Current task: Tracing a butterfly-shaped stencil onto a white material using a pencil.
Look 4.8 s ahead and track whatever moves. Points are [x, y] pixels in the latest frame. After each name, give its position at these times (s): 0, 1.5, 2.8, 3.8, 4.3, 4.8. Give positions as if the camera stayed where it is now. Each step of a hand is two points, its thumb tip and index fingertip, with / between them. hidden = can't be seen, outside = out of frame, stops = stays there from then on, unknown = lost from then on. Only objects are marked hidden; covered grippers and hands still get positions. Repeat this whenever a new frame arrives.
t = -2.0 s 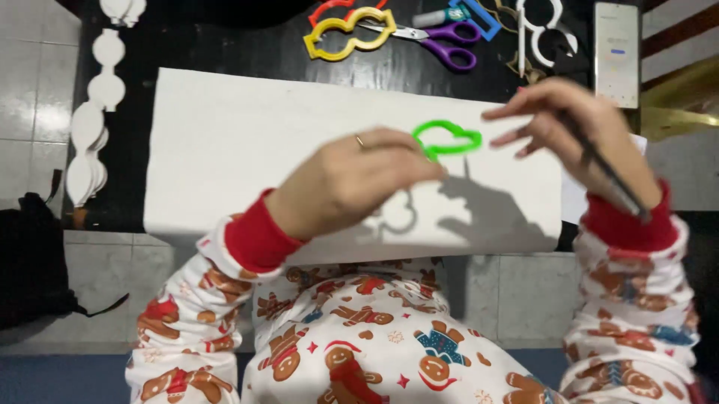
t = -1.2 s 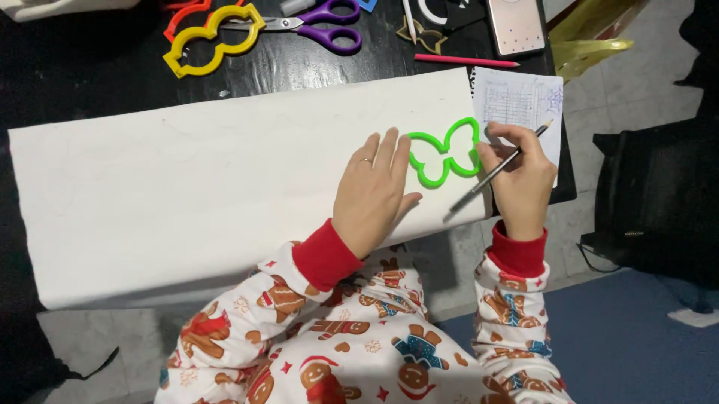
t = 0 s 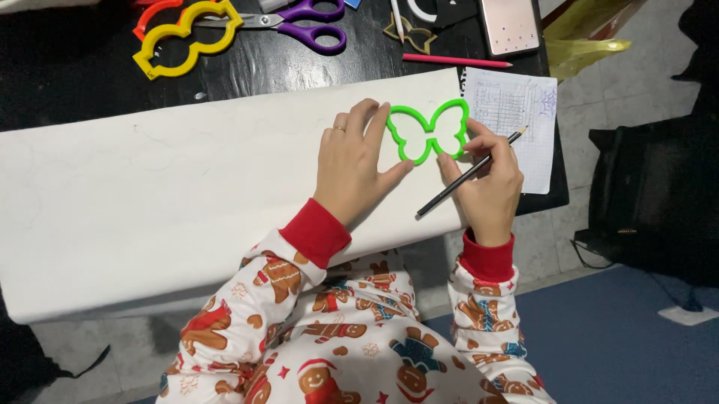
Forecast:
black pencil: [471, 173] [471, 173] [516, 116] [467, 146] [471, 179] [484, 178]
left hand: [411, 166]/[386, 108] [415, 169]/[389, 115] [427, 167]/[408, 117] stops
right hand: [439, 156]/[467, 152] [443, 155]/[469, 158] [457, 121]/[440, 119] [419, 130]/[421, 127] [437, 150]/[436, 148] [447, 152]/[445, 152]

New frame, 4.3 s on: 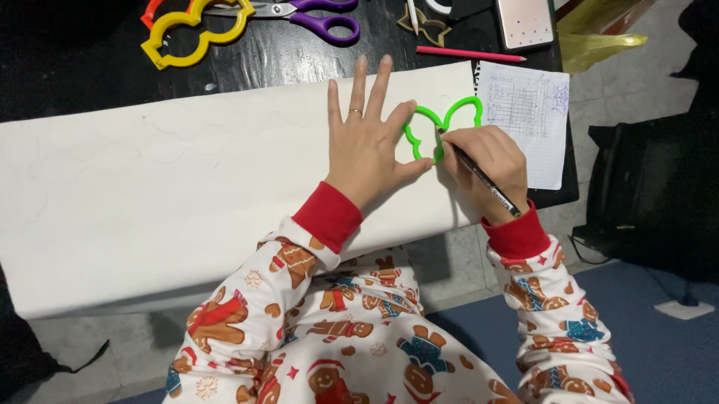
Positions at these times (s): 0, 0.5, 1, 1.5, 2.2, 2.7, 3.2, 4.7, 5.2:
black pencil: [480, 173] [493, 173] [520, 154] [538, 128] [542, 112] [519, 126] [487, 123] [497, 113] [504, 107]
right hand: [446, 143]/[444, 142] [455, 145]/[453, 146] [477, 134]/[474, 132] [489, 122]/[485, 123] [497, 101]/[494, 100] [469, 116]/[463, 115] [440, 113]/[432, 111] [446, 118]/[439, 120] [453, 116]/[447, 124]

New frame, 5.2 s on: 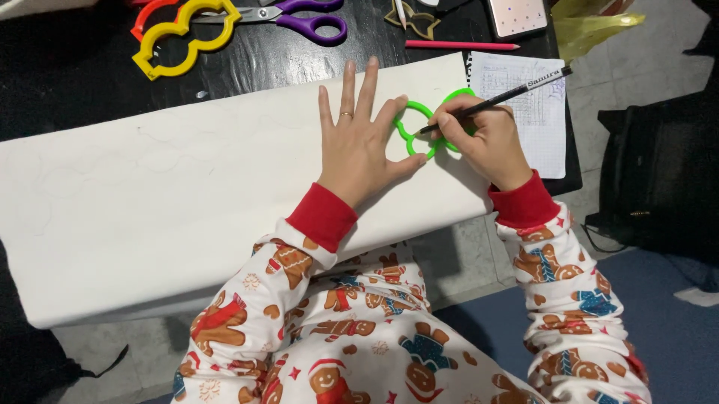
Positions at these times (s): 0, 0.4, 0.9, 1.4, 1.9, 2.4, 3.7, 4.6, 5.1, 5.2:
black pencil: [492, 102] [493, 103] [493, 104] [481, 94] [444, 65] [442, 61] [496, 136] [529, 136] [534, 124] [530, 125]
left hand: [425, 156]/[403, 103] [423, 157]/[404, 102] [424, 156]/[403, 102] [425, 154]/[404, 103] [428, 158]/[406, 105] [426, 158]/[406, 106] [423, 158]/[399, 110] [442, 145]/[447, 101] stops
right hand: [440, 114]/[436, 122] [441, 116]/[436, 121] [438, 118]/[435, 122] [435, 131]/[432, 142] [429, 114]/[462, 121] [429, 105]/[454, 111] [451, 152]/[477, 114] [500, 129]/[480, 97] [488, 124]/[476, 129] [484, 126]/[471, 130]

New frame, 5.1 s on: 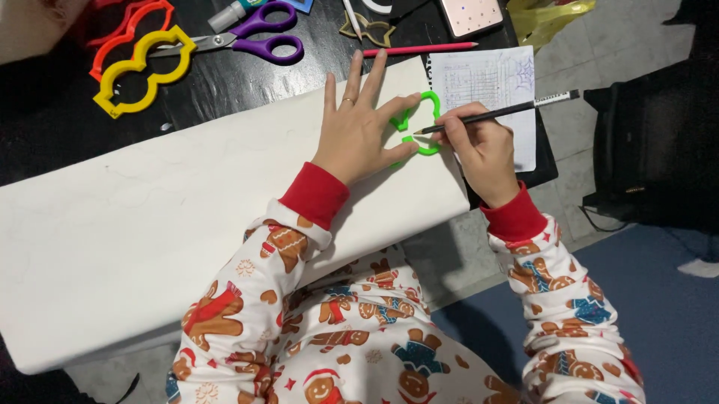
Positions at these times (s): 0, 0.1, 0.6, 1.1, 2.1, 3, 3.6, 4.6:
black pencil: [495, 113] [492, 116] [490, 120] [466, 81] [477, 167] [520, 121] [474, 107] [432, 71]
right hand: [451, 119]/[442, 125] [447, 121]/[437, 126] [444, 123]/[435, 128] [437, 120]/[440, 123] [440, 144]/[441, 140] [463, 114]/[459, 109] [435, 106]/[439, 97] [422, 101]/[434, 94]

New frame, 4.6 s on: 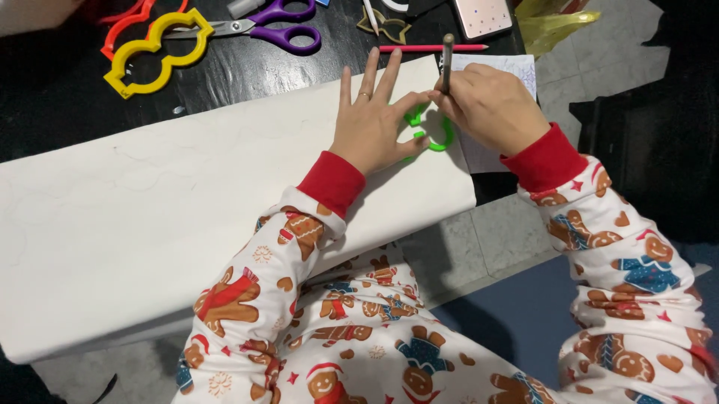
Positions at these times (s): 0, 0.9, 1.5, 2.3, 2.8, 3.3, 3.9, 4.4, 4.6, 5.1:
green butterfly stencil: [419, 127] [420, 127] [418, 126] [392, 129] [341, 168] [346, 148] [350, 141] [351, 137] [352, 141] [354, 145]
black pencil: [446, 67] [450, 67] [539, 84] [533, 176] [466, 192] [404, 176] [407, 168] [407, 167] [409, 170] [411, 173]
left hand: [427, 140]/[422, 101] [428, 139]/[426, 100] [426, 140]/[429, 97] [386, 164]/[379, 102] [313, 154]/[323, 144] [338, 192]/[310, 146] [342, 183]/[316, 118] [341, 177]/[313, 110] [341, 181]/[315, 114] [344, 188]/[317, 119]
right hand: [434, 97]/[446, 91] [433, 105]/[442, 98] [483, 80]/[478, 71] [522, 135]/[502, 140] [447, 157]/[432, 161] [372, 171]/[398, 162] [375, 161]/[401, 153] [376, 157]/[400, 151] [376, 161]/[402, 153] [378, 165]/[405, 157]

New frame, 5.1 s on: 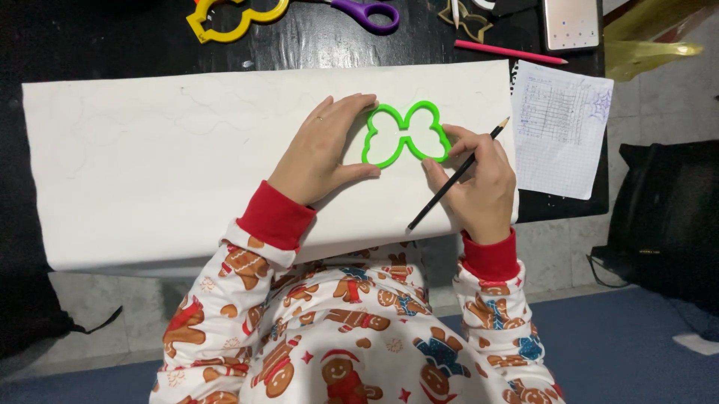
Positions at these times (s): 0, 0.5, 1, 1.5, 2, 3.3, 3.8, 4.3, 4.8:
black pencil: [457, 175] [456, 175] [457, 173] [457, 175] [512, 185] [479, 169] [473, 170] [467, 173] [439, 181]
left hand: [383, 175]/[374, 99] [383, 176]/[375, 101] [381, 174]/[381, 108] [382, 177]/[385, 108] [385, 180]/[384, 114] [394, 181]/[390, 115] stops
right hand: [424, 159]/[455, 157] [424, 159]/[455, 157] [425, 159]/[456, 158] [430, 162]/[453, 148] [481, 146]/[470, 136] [438, 146]/[437, 141] [432, 147]/[431, 140] [425, 149]/[423, 142] [413, 148]/[412, 144]

